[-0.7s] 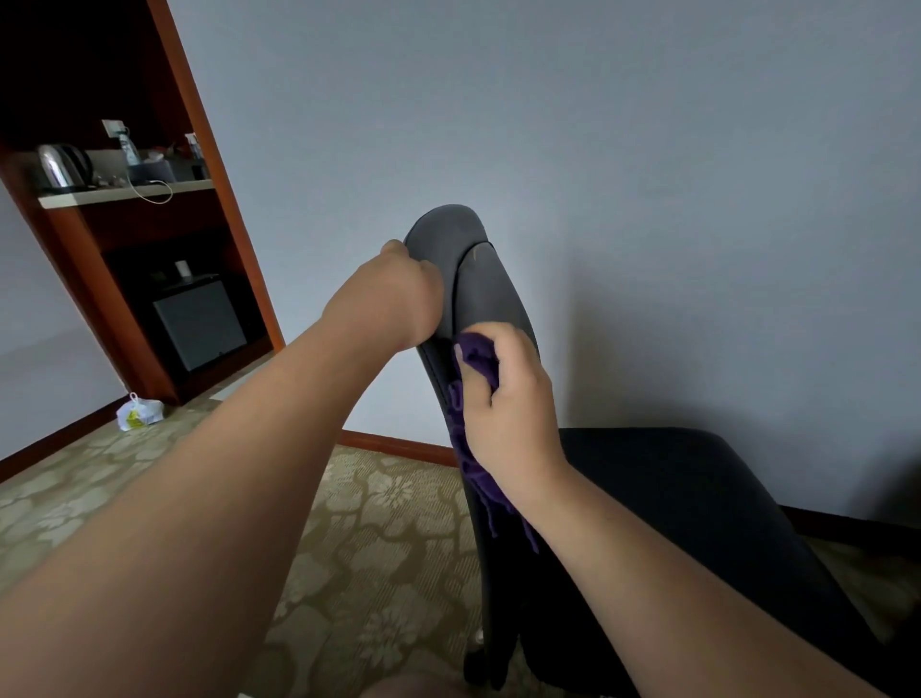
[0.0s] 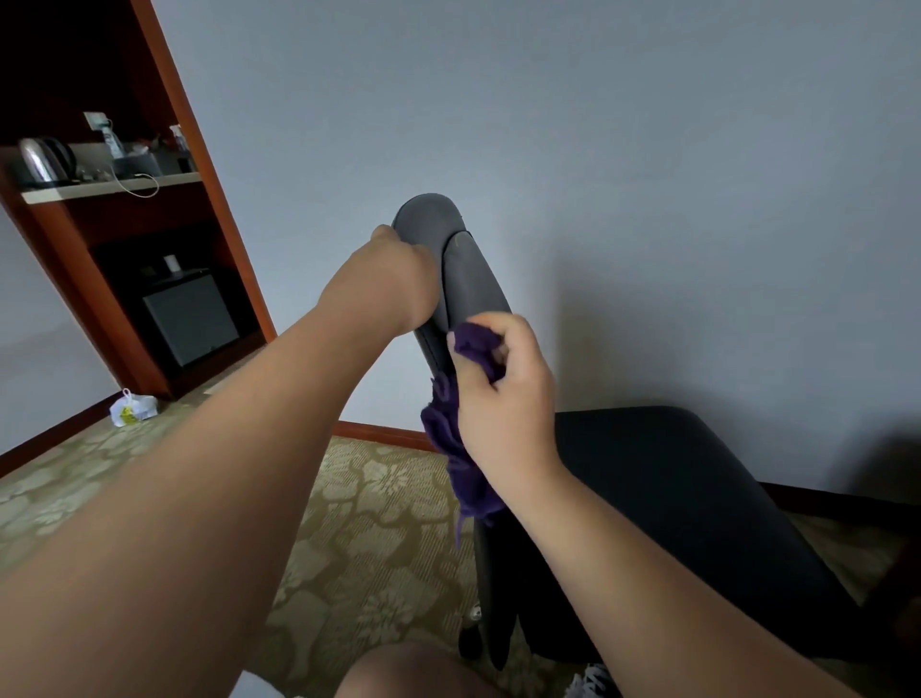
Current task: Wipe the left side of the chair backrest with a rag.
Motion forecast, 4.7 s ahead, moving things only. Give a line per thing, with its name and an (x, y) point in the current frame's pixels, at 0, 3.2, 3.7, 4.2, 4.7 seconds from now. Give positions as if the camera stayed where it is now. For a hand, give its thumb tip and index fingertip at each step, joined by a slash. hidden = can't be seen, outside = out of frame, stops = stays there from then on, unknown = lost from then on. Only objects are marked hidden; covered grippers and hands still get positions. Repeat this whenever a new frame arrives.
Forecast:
purple rag: (458, 403) (525, 591) (477, 382) (439, 343) (437, 315)
black swivel office chair: (530, 482) (530, 448) (510, 419) (506, 403) (513, 396)
left hand: (407, 252)/(394, 253) (401, 253)/(408, 261) (393, 241)/(392, 254) (393, 237)/(389, 250) (397, 208)/(392, 228)
right hand: (462, 351)/(464, 333) (547, 564)/(555, 545) (464, 384)/(477, 356) (435, 346)/(430, 323) (428, 320)/(426, 280)

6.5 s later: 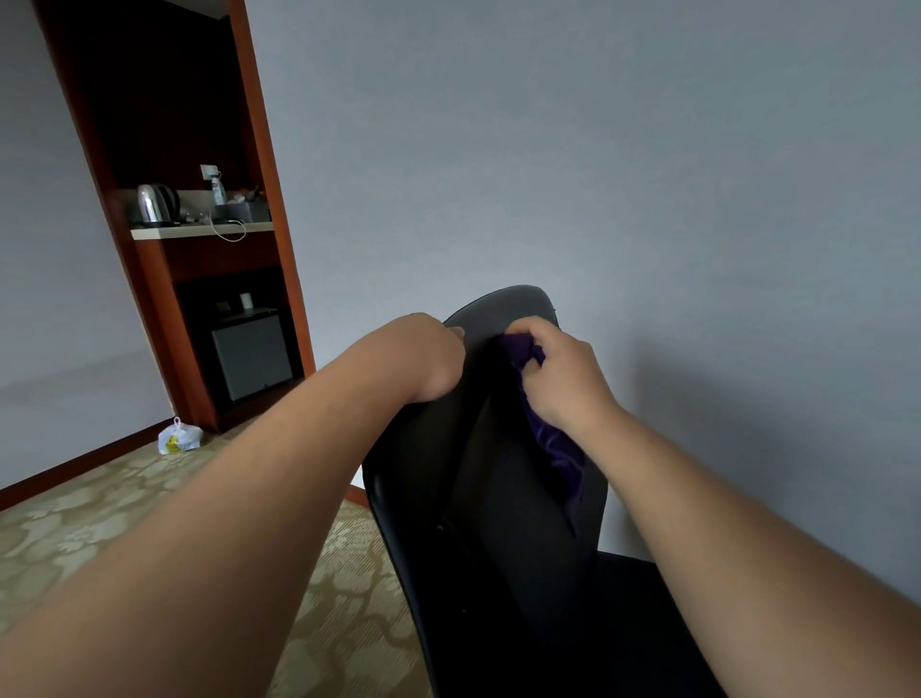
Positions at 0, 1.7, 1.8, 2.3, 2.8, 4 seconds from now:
purple rag: (544, 426) (523, 365) (525, 386) (532, 493) (532, 438) (505, 372)
black swivel office chair: (525, 561) (526, 577) (532, 588) (570, 649) (527, 571) (520, 543)
left hand: (426, 344)/(449, 313) (449, 368)/(435, 389) (428, 371)/(428, 361) (448, 388)/(448, 425) (473, 319)/(458, 336) (466, 313)/(462, 323)
right hand: (540, 361)/(504, 337) (538, 380)/(501, 348) (533, 400)/(500, 362) (560, 508)/(499, 453) (517, 395)/(499, 372) (511, 377)/(505, 355)

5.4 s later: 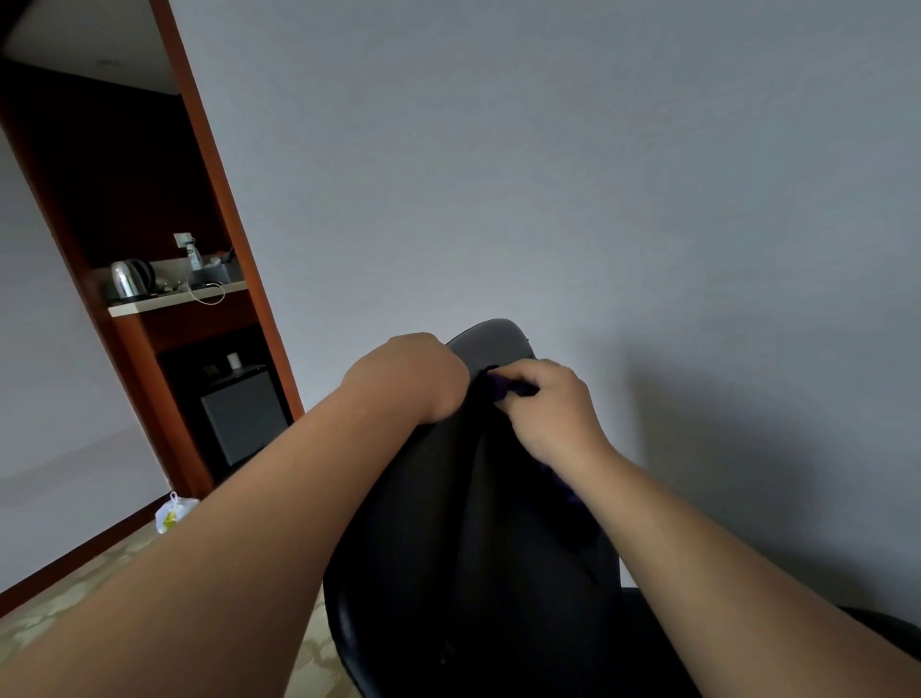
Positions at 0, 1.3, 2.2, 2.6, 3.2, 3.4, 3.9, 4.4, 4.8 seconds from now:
purple rag: (504, 390) (505, 391) (515, 372) (503, 412) (548, 403) (546, 398) (513, 376) (516, 373) (537, 392)
black swivel office chair: (511, 583) (509, 587) (495, 562) (505, 575) (490, 553) (491, 549) (500, 568) stops
left hand: (438, 358)/(428, 360) (432, 361)/(424, 368) (425, 361)/(426, 371) (426, 364)/(426, 364) (422, 358)/(423, 358) (432, 356)/(421, 372) (422, 359)/(419, 368) (425, 356)/(427, 350) (419, 362)/(424, 367)
right hand: (498, 392)/(480, 375) (509, 394)/(482, 380) (523, 374)/(498, 365) (501, 418)/(481, 399) (535, 357)/(519, 352) (539, 357)/(523, 350) (508, 379)/(498, 366) (505, 379)/(493, 365) (531, 354)/(519, 341)

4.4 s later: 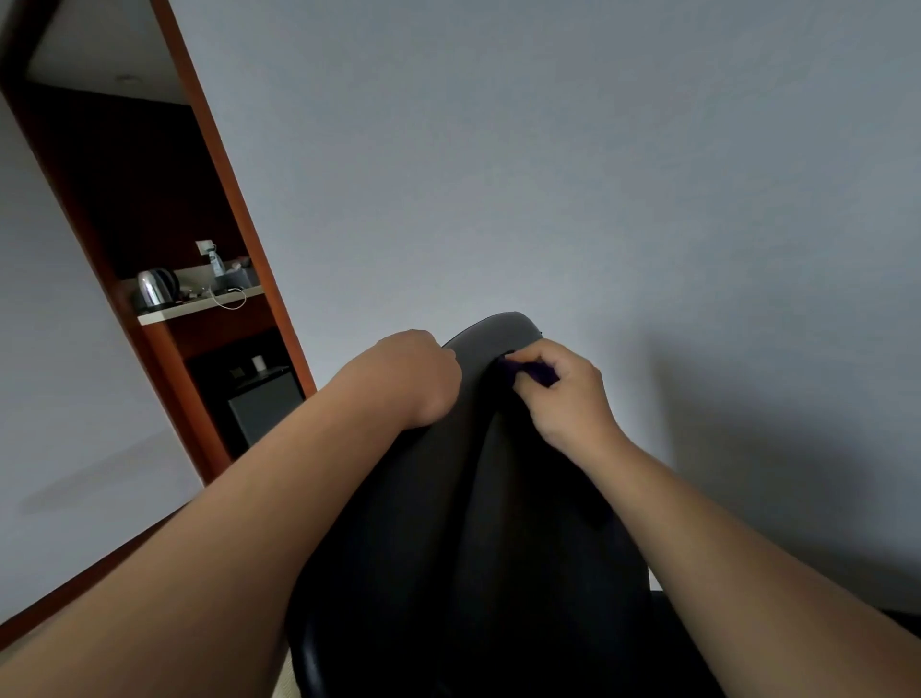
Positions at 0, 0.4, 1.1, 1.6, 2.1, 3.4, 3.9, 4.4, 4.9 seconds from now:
purple rag: (527, 370) (554, 388) (489, 461) (488, 589) (565, 648) hidden hidden hidden hidden
black swivel office chair: (515, 583) (509, 582) (570, 686) outside outside hidden hidden hidden hidden
left hand: (426, 356)/(430, 349) (421, 363)/(428, 367) (434, 360)/(429, 377) (447, 389)/(438, 390) (406, 413)/(423, 413) (869, 623)/(776, 592) unknown
right hand: (516, 377)/(501, 363) (545, 348)/(532, 335) (474, 466)/(458, 441) (483, 592)/(430, 570) (499, 513)/(454, 503) unknown

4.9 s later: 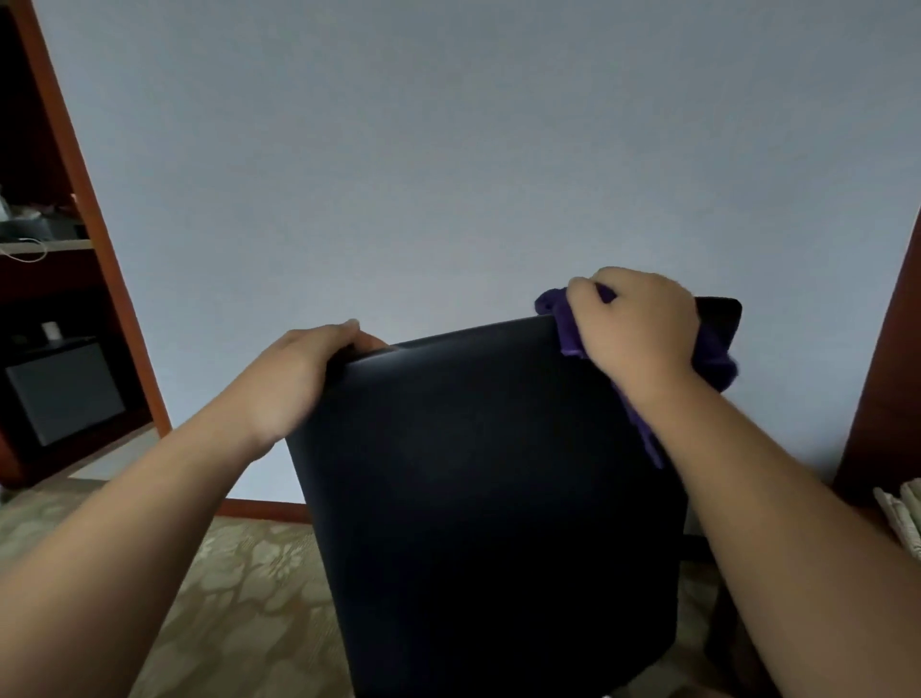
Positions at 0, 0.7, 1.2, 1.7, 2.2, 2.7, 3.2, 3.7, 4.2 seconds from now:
purple rag: (590, 353) (637, 345) (699, 332) (703, 433) (742, 316) (704, 452) (692, 518) (667, 558) (602, 574)
black swivel office chair: (504, 511) (576, 546) (610, 515) (606, 486) (607, 464) (607, 456) (597, 451) (581, 476) (571, 478)
left hand: (355, 325)/(401, 352) (585, 420)/(617, 388) (677, 411)/(687, 375) (652, 442)/(654, 391) (657, 450)/(663, 394) (656, 453)/(664, 398) (629, 479)/(633, 433) (547, 576)/(533, 542) (539, 601)/(519, 565)
right hand: (586, 277)/(601, 324) (633, 294)/(605, 284) (712, 337)/(719, 301) (689, 448)/(712, 422) (734, 336)/(781, 296) (686, 473)/(714, 443) (676, 528)/(674, 525) (662, 561)/(678, 556) (610, 588)/(618, 571)

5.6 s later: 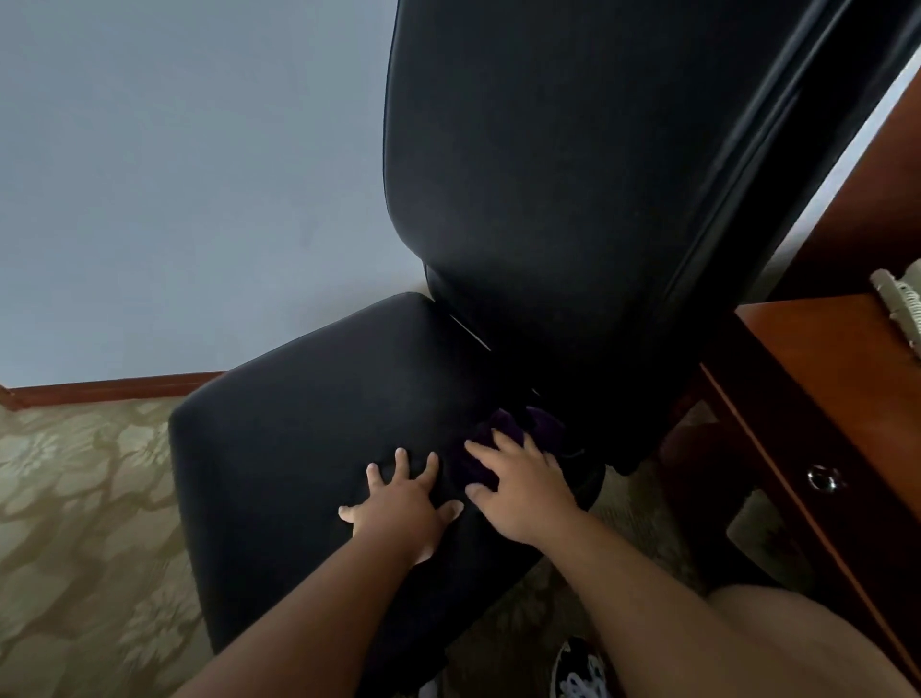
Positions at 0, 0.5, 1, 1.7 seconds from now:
purple rag: (518, 436) (526, 317) (516, 366) (506, 414)
left hand: (459, 498)/(433, 448) (430, 500)/(419, 456) (420, 529)/(408, 477) (431, 527)/(418, 473)
right hand: (468, 481)/(467, 434) (533, 327)/(541, 310) (584, 447)/(582, 440) (523, 413)/(503, 391)

